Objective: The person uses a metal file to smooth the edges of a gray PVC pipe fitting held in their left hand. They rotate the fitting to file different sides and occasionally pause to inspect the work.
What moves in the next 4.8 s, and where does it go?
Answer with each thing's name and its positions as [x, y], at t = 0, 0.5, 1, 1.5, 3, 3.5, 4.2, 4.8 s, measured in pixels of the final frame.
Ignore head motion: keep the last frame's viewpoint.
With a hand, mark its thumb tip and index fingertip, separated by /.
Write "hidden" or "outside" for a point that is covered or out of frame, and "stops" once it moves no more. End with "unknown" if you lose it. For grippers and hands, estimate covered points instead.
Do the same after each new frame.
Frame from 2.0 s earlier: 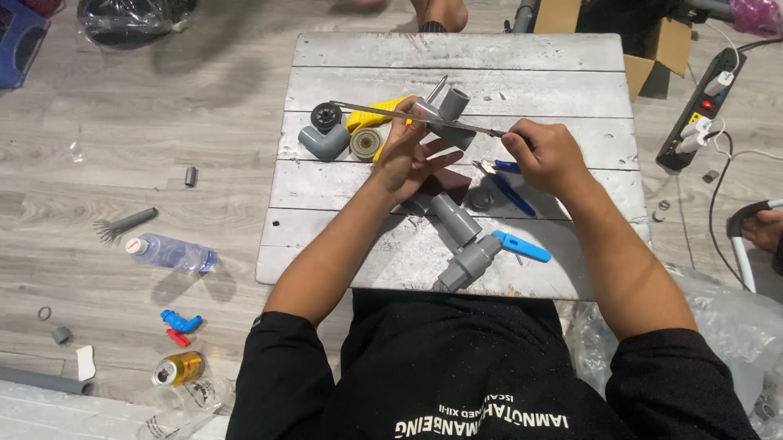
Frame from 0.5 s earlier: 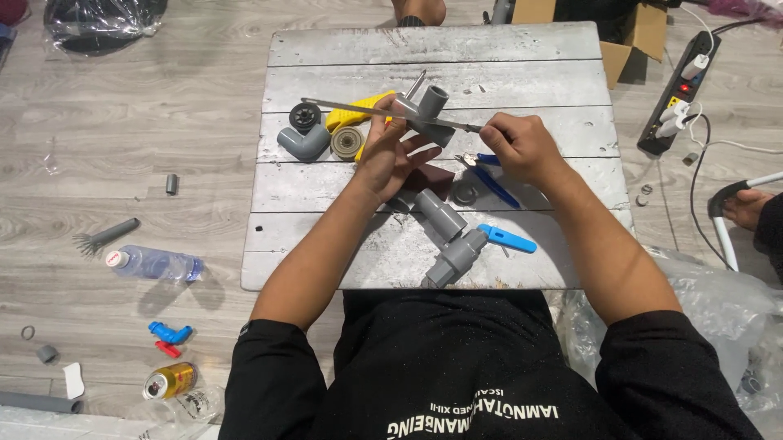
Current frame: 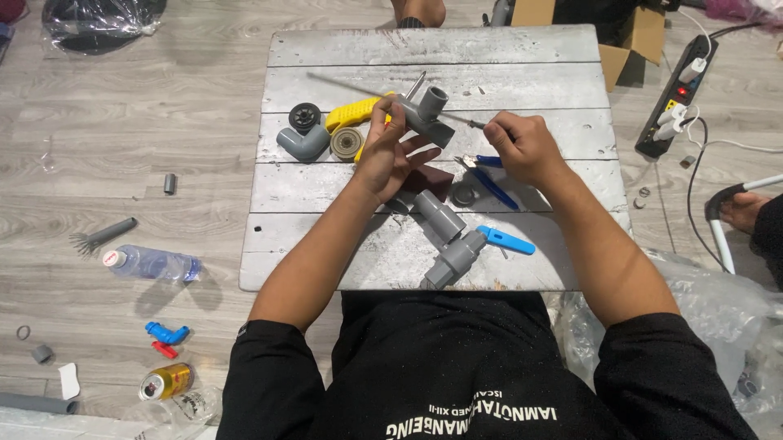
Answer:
gray PVC tee fitting: [423, 117] [413, 112] [418, 124] [417, 139] [410, 141] [423, 150] [407, 142] [423, 157]
long metal file blade with black handle: [406, 103] [399, 114] [395, 133] [397, 160] [402, 163] [400, 176] [409, 161] [400, 185]
left hand: [394, 102]/[401, 96] [384, 104]/[386, 96] [385, 106]/[398, 101] [404, 111]/[433, 120] [411, 131]/[426, 119] [424, 133]/[438, 127] [411, 127]/[427, 120] [427, 136]/[441, 137]
right hand: [486, 119]/[491, 142] [483, 122]/[490, 147] [477, 131]/[483, 150] [467, 146]/[487, 149] [475, 144]/[491, 145] [469, 152]/[487, 150] [481, 142]/[495, 139] [468, 159]/[486, 147]

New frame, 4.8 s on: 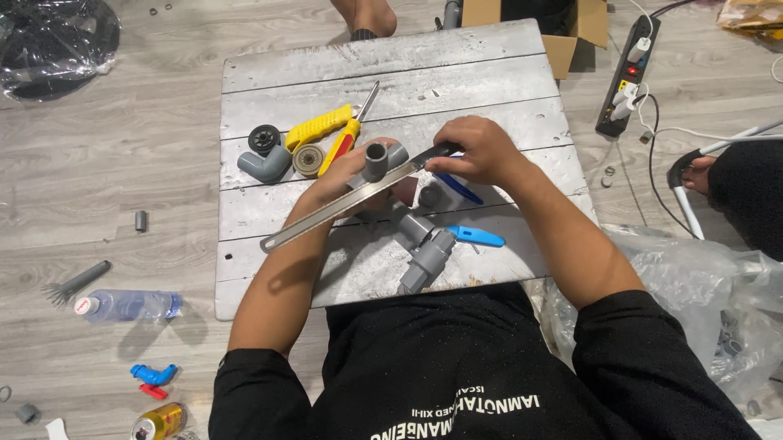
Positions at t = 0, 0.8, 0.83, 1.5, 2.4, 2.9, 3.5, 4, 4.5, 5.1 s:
gray PVC tee fitting: [379, 164] [371, 153] [370, 154] [381, 158] [377, 158] [379, 155] [365, 150] [365, 150] [366, 154] [371, 156]
long metal file blade with black handle: [361, 194] [367, 175] [366, 176] [360, 188] [364, 184] [359, 188] [371, 167] [373, 165] [376, 169] [375, 172]
left hand: [380, 143]/[394, 142] [370, 137]/[386, 131] [371, 138]/[387, 132] [378, 143]/[390, 139] [375, 145]/[388, 141] [380, 142]/[392, 139] [365, 136]/[380, 131] [364, 134]/[378, 131] [366, 141]/[380, 137] [370, 144]/[386, 144]
right hand: [422, 161]/[440, 147] [428, 147]/[448, 141] [427, 149]/[447, 142] [420, 158]/[440, 149] [420, 159]/[441, 149] [420, 157]/[438, 147] [432, 145]/[449, 140] stops

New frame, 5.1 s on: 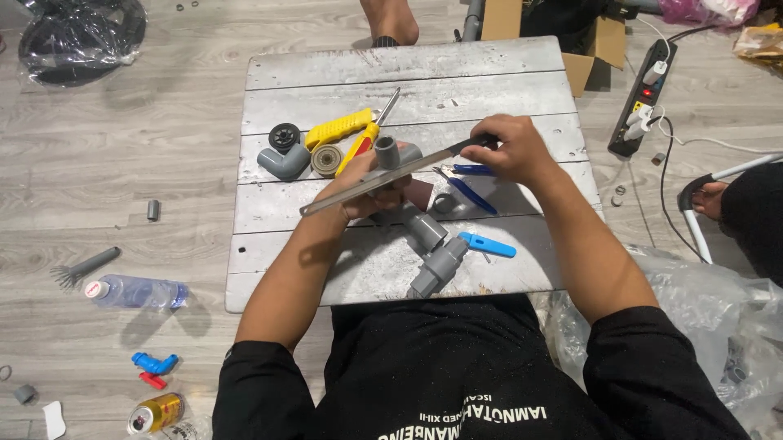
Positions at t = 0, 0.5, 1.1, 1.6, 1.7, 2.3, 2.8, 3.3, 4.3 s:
long metal file blade with black handle: [396, 174] [396, 176] [386, 188] [384, 184] [384, 185] [385, 182] [390, 176] [398, 166] [397, 167]
left hand: [393, 145]/[409, 147] [394, 143]/[412, 142] [402, 153]/[417, 153] [413, 180]/[422, 151] [414, 187]/[425, 153] [401, 155]/[408, 151] [390, 148]/[406, 143] [382, 135]/[399, 133] [390, 137]/[403, 137]
right hand: [455, 150]/[473, 145] [457, 153]/[475, 143] [447, 162]/[466, 149] [446, 165]/[465, 152] [447, 165]/[466, 151] [445, 165]/[464, 153] [449, 157]/[468, 148] [458, 151]/[475, 144] [456, 150]/[474, 144]

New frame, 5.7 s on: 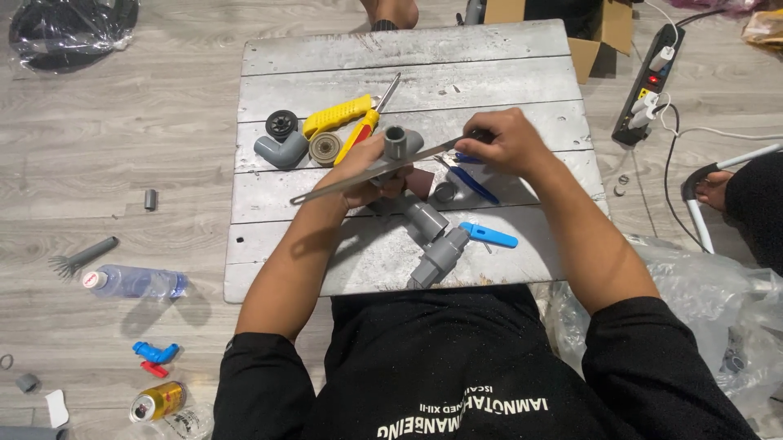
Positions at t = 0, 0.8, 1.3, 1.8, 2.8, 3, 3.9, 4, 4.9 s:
long metal file blade with black handle: [390, 167] [379, 177] [379, 179] [395, 157] [380, 180] [386, 172] [377, 186] [384, 181] [375, 191]
left hand: [397, 132]/[409, 136] [400, 132]/[410, 138] [400, 133]/[411, 138] [390, 124]/[402, 129] [403, 135]/[414, 142] [399, 131]/[410, 136] [409, 141]/[423, 143] [401, 135]/[415, 137] [410, 140]/[423, 141]
right hand: [451, 143]/[468, 142] [442, 151]/[457, 148] [443, 150]/[456, 148] [454, 136]/[468, 138] [441, 157]/[460, 147] [449, 145]/[465, 140] [438, 162]/[458, 150] [445, 155]/[466, 144] [437, 160]/[458, 153]

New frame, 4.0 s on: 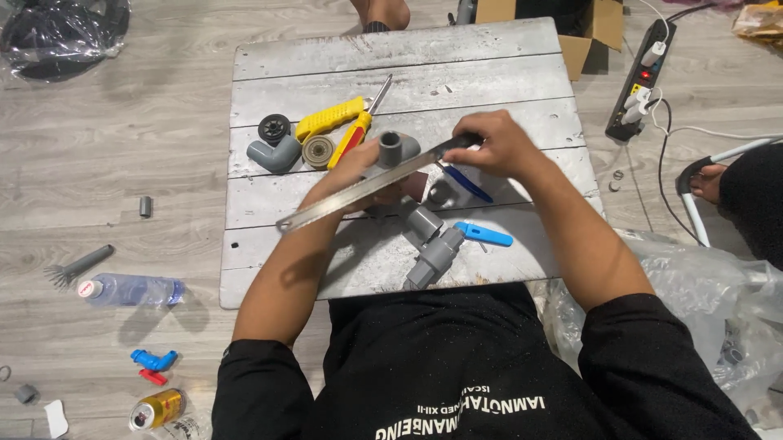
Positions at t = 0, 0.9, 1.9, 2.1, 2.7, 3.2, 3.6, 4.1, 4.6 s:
long metal file blade with black handle: [378, 182] [369, 193] [381, 161] [381, 174] [385, 167] [385, 165] [384, 174] [396, 156] [404, 158]
left hand: [393, 136]/[408, 139] [402, 141]/[416, 142] [381, 129]/[397, 124] [391, 133]/[407, 132] [385, 128]/[400, 128] [385, 129]/[396, 131] [391, 134]/[403, 135] [384, 128]/[395, 136] [384, 133]/[395, 137]
right hand: [438, 156]/[458, 144] [430, 161]/[451, 153] [443, 147]/[463, 143] [441, 150]/[461, 144] [444, 147]/[465, 141] [445, 146]/[464, 140] [443, 150]/[461, 144] [455, 137]/[472, 133] [455, 141]/[476, 134]

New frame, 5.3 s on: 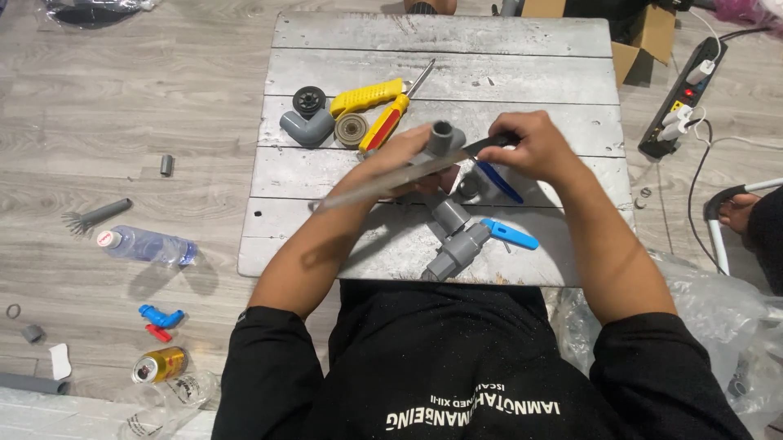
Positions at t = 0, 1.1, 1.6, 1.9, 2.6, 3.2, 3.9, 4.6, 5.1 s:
gray PVC tee fitting: [440, 142] [424, 127] [432, 137] [416, 124] [415, 124] [401, 114] [410, 123] [422, 129] [410, 123]
long metal file blade with black handle: [414, 172] [434, 145] [420, 163] [446, 138] [433, 129] [426, 120] [419, 129] [398, 141] [414, 133]
left hand: [437, 126]/[448, 132] [424, 117]/[435, 121] [437, 123]/[444, 135] [417, 110]/[435, 112] [414, 96]/[428, 116] [386, 85]/[405, 83] [394, 87]/[411, 85] [406, 93]/[421, 91] [400, 93]/[415, 88]
right hand: [474, 154]/[493, 143] [490, 138]/[509, 133] [482, 150]/[503, 140] [504, 130]/[524, 127] [496, 124]/[513, 137] [493, 123]/[512, 129] [487, 126]/[512, 132] [472, 135]/[494, 143] [483, 132]/[504, 135]

